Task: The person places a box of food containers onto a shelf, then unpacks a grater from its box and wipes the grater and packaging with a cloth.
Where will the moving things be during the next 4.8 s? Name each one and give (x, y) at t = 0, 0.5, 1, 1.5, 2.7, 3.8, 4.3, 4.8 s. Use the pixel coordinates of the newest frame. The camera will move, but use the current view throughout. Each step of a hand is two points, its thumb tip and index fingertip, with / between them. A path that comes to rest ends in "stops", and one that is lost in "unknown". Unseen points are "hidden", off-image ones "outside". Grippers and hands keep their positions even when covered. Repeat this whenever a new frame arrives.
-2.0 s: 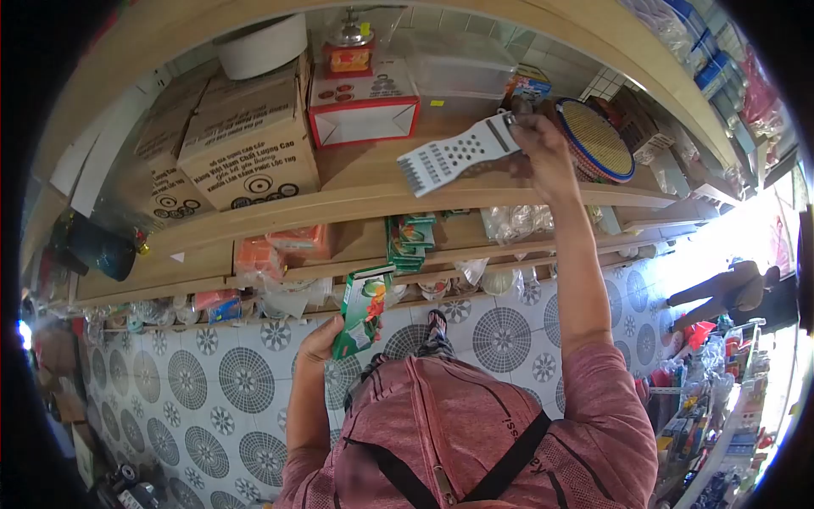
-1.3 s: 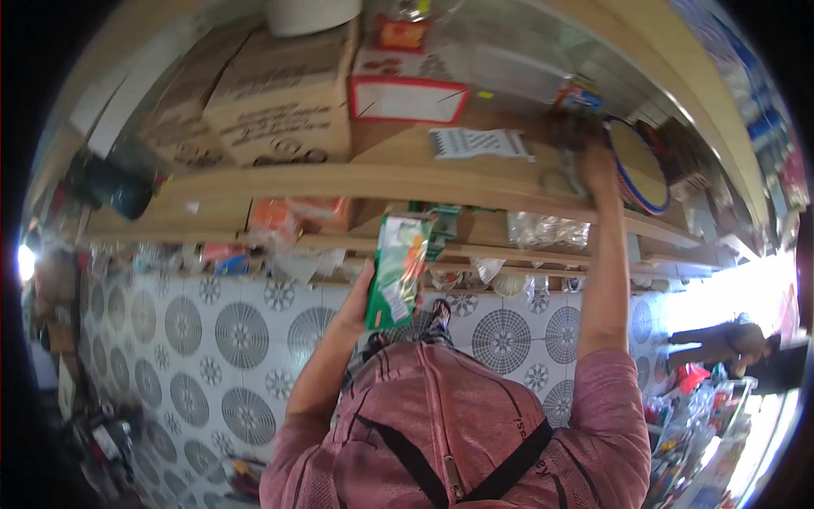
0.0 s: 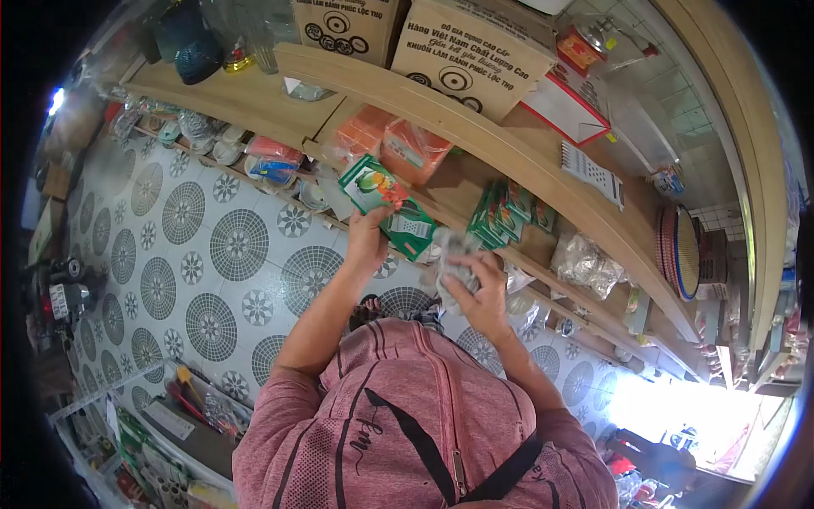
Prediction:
white plastic grater: (593, 174) (593, 174) (593, 174) (593, 174) (593, 174) (597, 177) (689, 246) (566, 286)
grey cleaning cloth: (455, 265) (447, 271) (490, 270) (516, 281) (663, 273) (661, 221) stops
green grater box: (388, 207) (387, 207) (463, 225) (480, 196) (472, 197) hidden (473, 184) (514, 224)
left hand: (394, 205)/(388, 189) (377, 189)/(393, 185) (461, 265)/(453, 222) (485, 216)/(461, 177) (529, 224)/(527, 190) (477, 188)/(464, 161) (473, 185)/(458, 163) (485, 243)/(482, 197)
right hand: (446, 280)/(451, 259) (448, 274)/(449, 261) (493, 277)/(507, 251) (535, 282)/(538, 274) (689, 293)/(694, 286) (614, 212)/(620, 186) (678, 297)/(666, 253) (578, 321)/(590, 290)

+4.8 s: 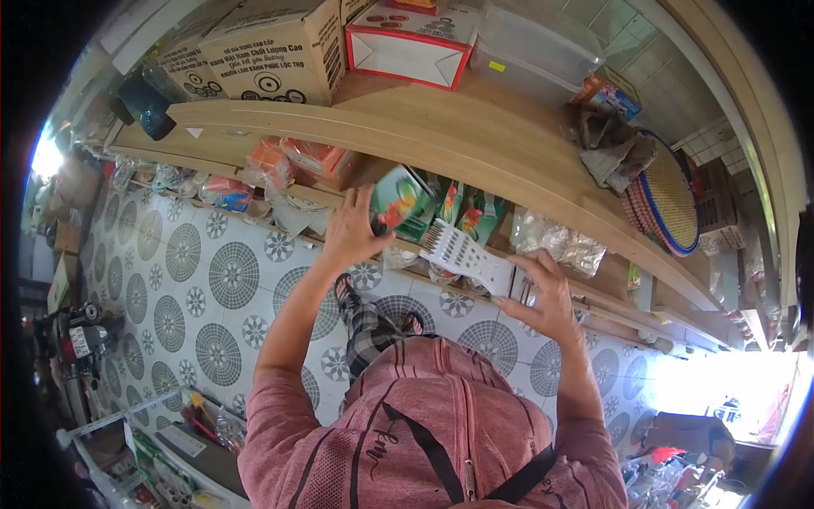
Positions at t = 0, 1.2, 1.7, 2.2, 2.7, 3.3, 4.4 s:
white plastic grater: (476, 261) (481, 287) (482, 282) (488, 263) (482, 267) hidden hidden
green grater box: (401, 201) (399, 278) (430, 286) (453, 283) (458, 278) (458, 276) (460, 259)
left hand: (388, 230)/(369, 182) (368, 305)/(392, 249) (402, 315)/(422, 258) (437, 316)/(441, 257) (447, 309)/(441, 251) (447, 306)/(441, 251) (452, 291)/(438, 240)
right hand: (501, 305)/(514, 262) (519, 309)/(514, 266) (485, 299)/(493, 254) (491, 292)/(495, 256) (504, 278)/(495, 260) (505, 270)/(494, 255) (470, 273)/(473, 256)

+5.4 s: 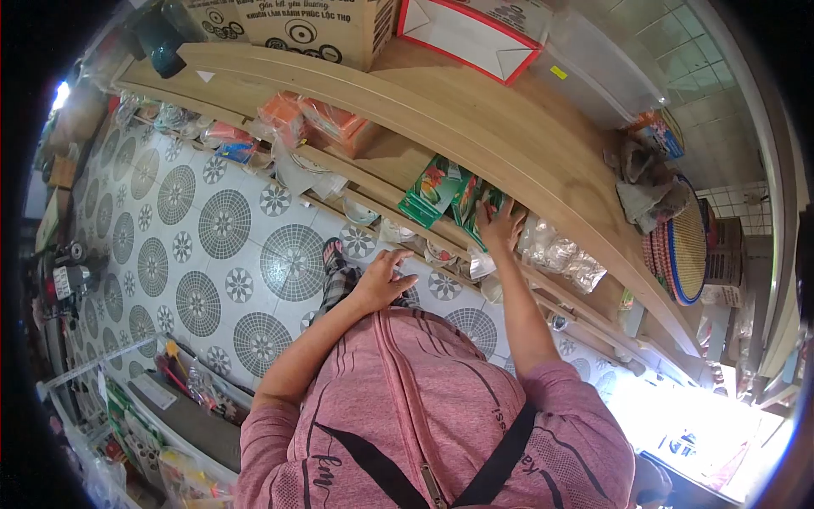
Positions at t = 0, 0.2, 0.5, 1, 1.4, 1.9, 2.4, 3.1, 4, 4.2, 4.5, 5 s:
grey cleaning cloth: (649, 187) (649, 187) (649, 187) (642, 164) (592, 193) (412, 294) (319, 270) (278, 277) (325, 284) (355, 324) (303, 257) (335, 298)
green grater box: (487, 216) (498, 226) (493, 257) (470, 281) (405, 289) (310, 268) (290, 263) (241, 246) (279, 262) (257, 248) (255, 252) (252, 261)
left hand: (414, 281)/(411, 254) (432, 278)/(432, 249) (464, 257)/(472, 261) (459, 233)/(490, 245) (387, 235)/(441, 248) (287, 235)/(328, 219) (272, 232)/(304, 229) (234, 233)/(269, 222) (288, 240)/(287, 233) (269, 241)/(267, 228) (309, 294)/(311, 278) (238, 242)/(249, 228)
right hand: (481, 207)/(515, 188) (491, 216)/(527, 196) (480, 261)/(508, 233) (632, 202)/(645, 174) (591, 246)/(610, 223) (418, 317)/(414, 292) (320, 302)/(316, 282) (290, 316)/(289, 305) (313, 292)/(320, 266) (348, 311)/(355, 287) (296, 318)/(269, 290) (320, 276)/(333, 263)

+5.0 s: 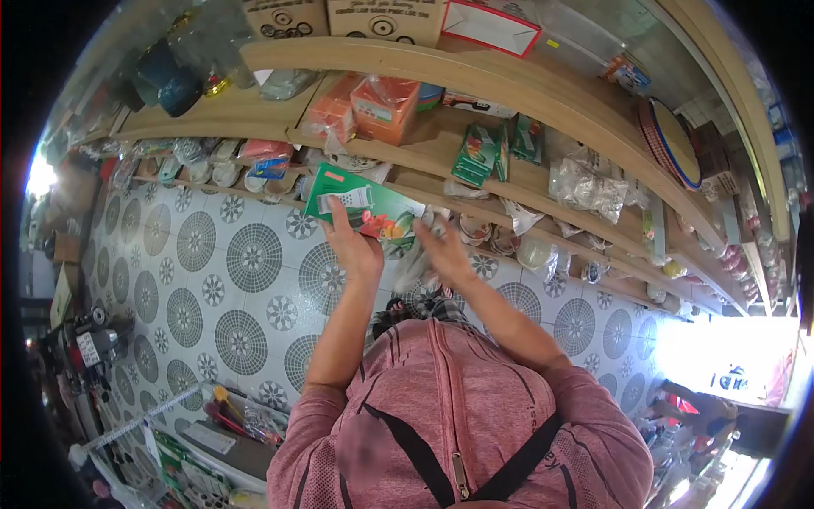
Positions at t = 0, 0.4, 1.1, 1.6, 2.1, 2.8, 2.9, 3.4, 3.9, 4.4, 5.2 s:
grey cleaning cloth: (422, 255) (464, 258) (506, 197) (684, 134) (651, 120) (633, 110) (643, 109) (484, 174) (443, 173) (454, 172) (523, 222)
green grater box: (365, 206) (391, 197) (481, 164) (532, 183) (529, 188) (533, 186) (536, 184) (494, 222) (474, 234) (470, 222) (448, 176)
left hand: (341, 198)/(344, 191) (396, 212)/(392, 208) (488, 171)/(501, 170) (532, 187)/(530, 186) (521, 199)/(518, 194) (519, 185)/(533, 192) (521, 174)/(540, 184) (472, 184)/(502, 185) (452, 210)/(483, 214) (436, 194)/(468, 191) (441, 167)/(450, 160)
right hand: (418, 223)/(420, 216) (462, 227)/(474, 211) (507, 207)/(518, 189) (691, 125)/(713, 126) (540, 209)/(547, 176) (648, 114)/(645, 101) (654, 124)/(655, 112) (510, 211)/(506, 188) (463, 178)/(464, 161) (463, 188)/(465, 153) (547, 231)/(541, 213)

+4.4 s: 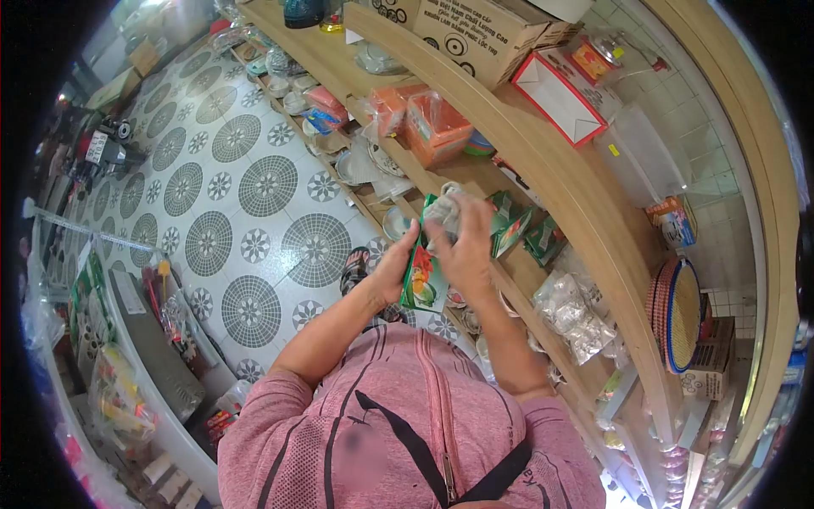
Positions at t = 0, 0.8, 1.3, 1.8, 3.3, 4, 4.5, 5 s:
grey cleaning cloth: (445, 214) (479, 299) (657, 254) (657, 254) (657, 254) (661, 254) (412, 191) (368, 139)
green grater box: (426, 265) (431, 210) (479, 266) (519, 264) hidden hidden hidden hidden
green grater box: hidden hidden hidden hidden (513, 258) (460, 248) (383, 178) (345, 208)
left hand: (412, 219)/(444, 236) (428, 197)/(445, 199) (481, 248)/(475, 255) (505, 243)/(510, 263) (464, 259)/(467, 267) (443, 208)/(482, 247) (360, 153)/(409, 165) (350, 211)/(354, 189)
right hand: (433, 226)/(456, 196) (485, 316)/(490, 295) (645, 304)/(655, 298) (514, 257)/(540, 246) (507, 259)/(523, 250) (666, 247)/(669, 245) (385, 223)/(390, 209) (350, 162)/(362, 137)

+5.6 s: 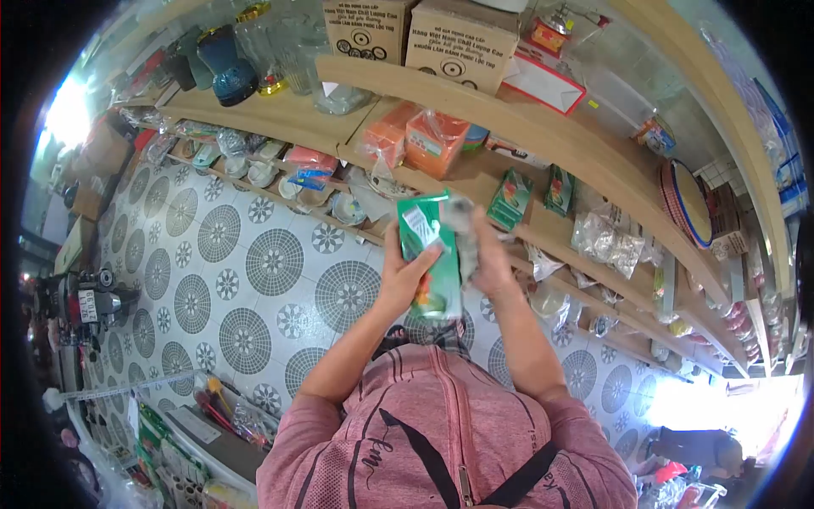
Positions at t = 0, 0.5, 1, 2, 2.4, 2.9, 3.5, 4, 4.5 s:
grey cleaning cloth: (463, 239) (450, 289) (472, 238) (439, 296) (435, 214) (475, 212) (445, 292) (446, 298) (470, 299)
green grater box: (429, 256) (399, 248) (462, 241) (386, 242) (424, 239) (434, 229) (410, 207) (425, 231) (449, 224)
left hand: (432, 244)/(409, 217) (408, 233)/(395, 220) (440, 276)/(420, 255) (375, 224)/(393, 219) (432, 223)/(429, 213) (436, 233)/(433, 220) (411, 201)/(412, 199) (423, 224)/(433, 227) (433, 210)/(459, 206)
right hand: (476, 215)/(452, 212) (465, 266)/(445, 261) (461, 246)/(475, 232) (451, 290)/(453, 276) (455, 256)/(450, 232) (488, 248)/(486, 228) (465, 241)/(461, 243) (448, 257)/(448, 262) (479, 263)/(470, 274)

